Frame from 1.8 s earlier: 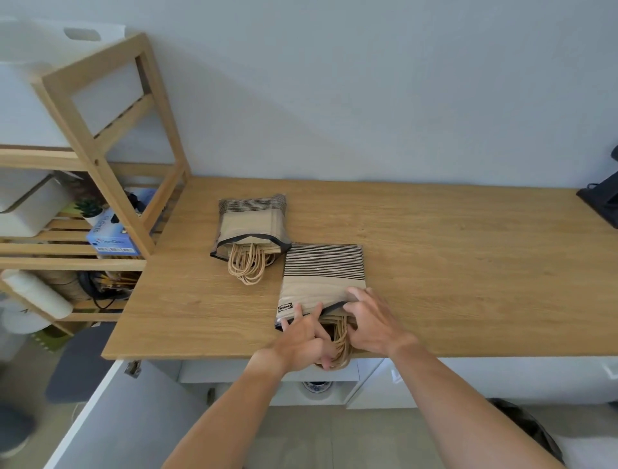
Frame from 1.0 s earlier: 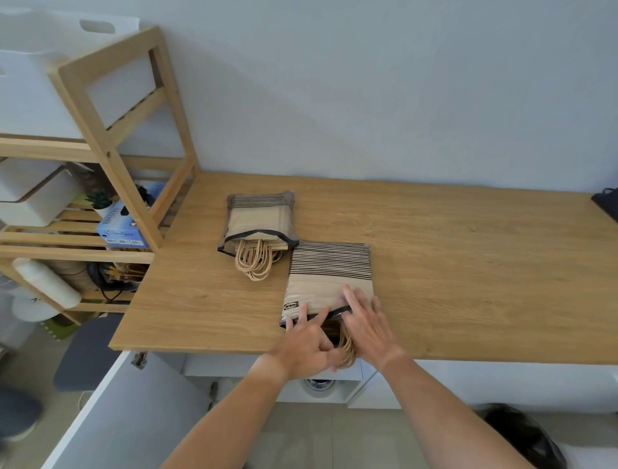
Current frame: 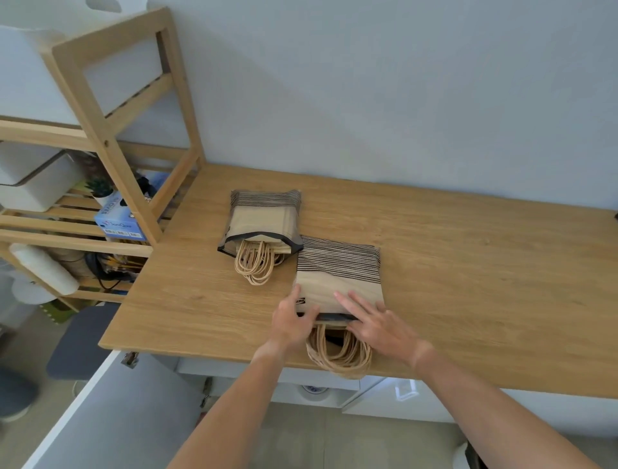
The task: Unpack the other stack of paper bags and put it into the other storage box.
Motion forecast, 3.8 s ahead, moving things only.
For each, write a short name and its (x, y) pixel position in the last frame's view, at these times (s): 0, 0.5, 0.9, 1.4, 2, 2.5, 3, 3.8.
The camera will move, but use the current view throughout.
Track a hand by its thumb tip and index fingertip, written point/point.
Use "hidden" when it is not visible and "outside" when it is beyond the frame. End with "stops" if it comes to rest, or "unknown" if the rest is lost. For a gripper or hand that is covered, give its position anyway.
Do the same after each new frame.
large striped zip pouch of paper bags: (339, 278) (354, 279) (354, 285) (359, 296) (361, 272) (363, 280) stops
stack of brown paper bags with handles: (334, 324) (342, 327) (344, 338) (347, 350) (360, 325) (356, 365) (323, 411) (222, 319)
left hand: (316, 305)/(300, 283) (318, 315)/(324, 289) (321, 319)/(301, 304) (344, 329)/(333, 301) (348, 302)/(341, 286) (340, 323)/(319, 290) (306, 388)/(284, 373) (200, 302)/(194, 290)
right hand: (360, 332)/(366, 333) (363, 339)/(364, 336) (368, 360)/(362, 336) (375, 392)/(366, 353) (379, 345)/(373, 328) (358, 419)/(360, 396) outside/(327, 458) (219, 435)/(232, 354)

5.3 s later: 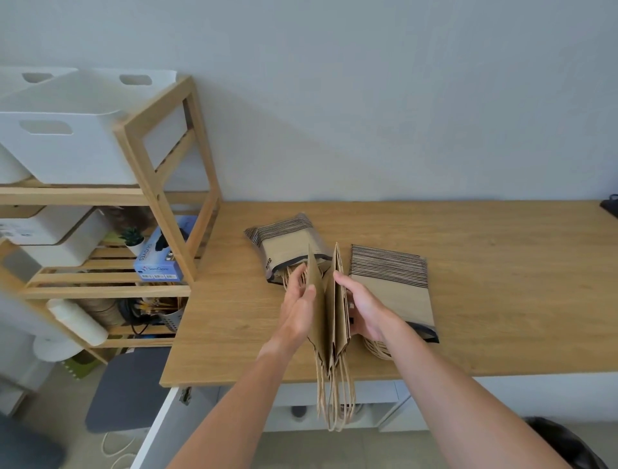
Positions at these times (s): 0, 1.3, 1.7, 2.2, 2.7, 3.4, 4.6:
stack of brown paper bags with handles: (328, 305) (334, 311) (305, 291) (296, 305) (298, 310) (310, 157) (94, 116)
left hand: (311, 285)/(313, 265) (301, 340)/(316, 314) (290, 296)/(284, 285) (285, 298)/(261, 266) (280, 306)/(268, 282) (281, 158)/(280, 137) (48, 124)/(73, 121)
right hand: (333, 271)/(322, 287) (360, 301)/(351, 304) (356, 263)/(339, 264) (315, 290)/(326, 275) (329, 306)/(319, 294) (322, 151)/(332, 139) (128, 139)/(132, 132)

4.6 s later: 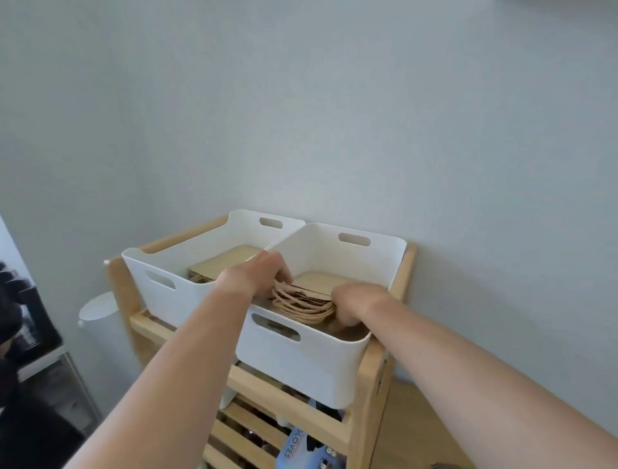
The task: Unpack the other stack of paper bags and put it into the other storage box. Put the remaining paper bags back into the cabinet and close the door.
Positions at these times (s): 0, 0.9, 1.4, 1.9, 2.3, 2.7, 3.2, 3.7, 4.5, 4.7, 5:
stack of brown paper bags with handles: (314, 293) (331, 302) (331, 302) (331, 302) hidden hidden hidden hidden hidden hidden hidden
left hand: (267, 289)/(290, 288) (315, 259)/(313, 248) (474, 296)/(458, 263) outside/(471, 453) outside outside outside unknown
right hand: (337, 324)/(341, 309) (351, 280)/(354, 254) (490, 317)/(503, 286) outside outside outside outside unknown

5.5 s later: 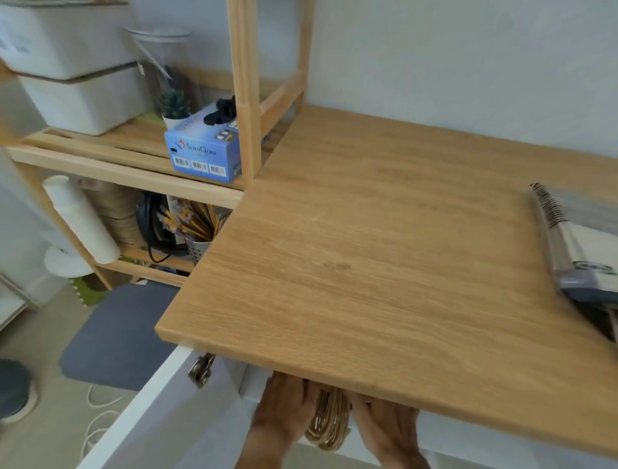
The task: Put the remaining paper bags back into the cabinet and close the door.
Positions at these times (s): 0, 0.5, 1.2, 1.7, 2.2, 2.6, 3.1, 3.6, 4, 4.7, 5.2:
large striped zip pouch of paper bags: (589, 244) (589, 244) (589, 244) (589, 244) (589, 244) (608, 269) (605, 304) outside outside outside (439, 396)
small striped zip pouch of paper bags: (331, 392) (344, 388) (356, 403) stops
left hand: (315, 369)/(308, 350) (322, 377)/(314, 353) outside outside outside/(605, 224) (611, 245)/(566, 217) (613, 344)/(610, 345) outside unknown
right hand: (349, 374)/(360, 353) (383, 390)/(395, 360) outside/(499, 462) outside outside outside outside unknown

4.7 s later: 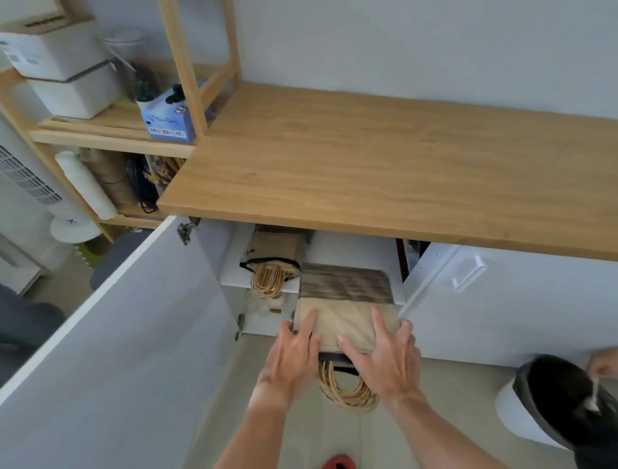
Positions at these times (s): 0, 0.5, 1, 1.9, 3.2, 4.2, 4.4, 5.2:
large striped zip pouch of paper bags: (346, 309) (340, 264) (345, 246) (349, 256) (349, 256) (349, 256) (349, 256) hidden
white cabinet door: (126, 363) (126, 363) (126, 363) (126, 363) (174, 419) (292, 307) (296, 296) (307, 274)
left hand: (319, 336)/(323, 308) (321, 278)/(320, 263) (334, 264)/(327, 251) (153, 389)/(130, 348) outside (338, 325)/(353, 273) (346, 311)/(357, 259) (341, 269)/(344, 228)
right hand: (339, 336)/(375, 306) (335, 279)/(359, 262) (344, 259)/(366, 247) (253, 362)/(290, 312) outside (411, 372)/(436, 322) (426, 355)/(442, 293) (411, 285)/(434, 245)

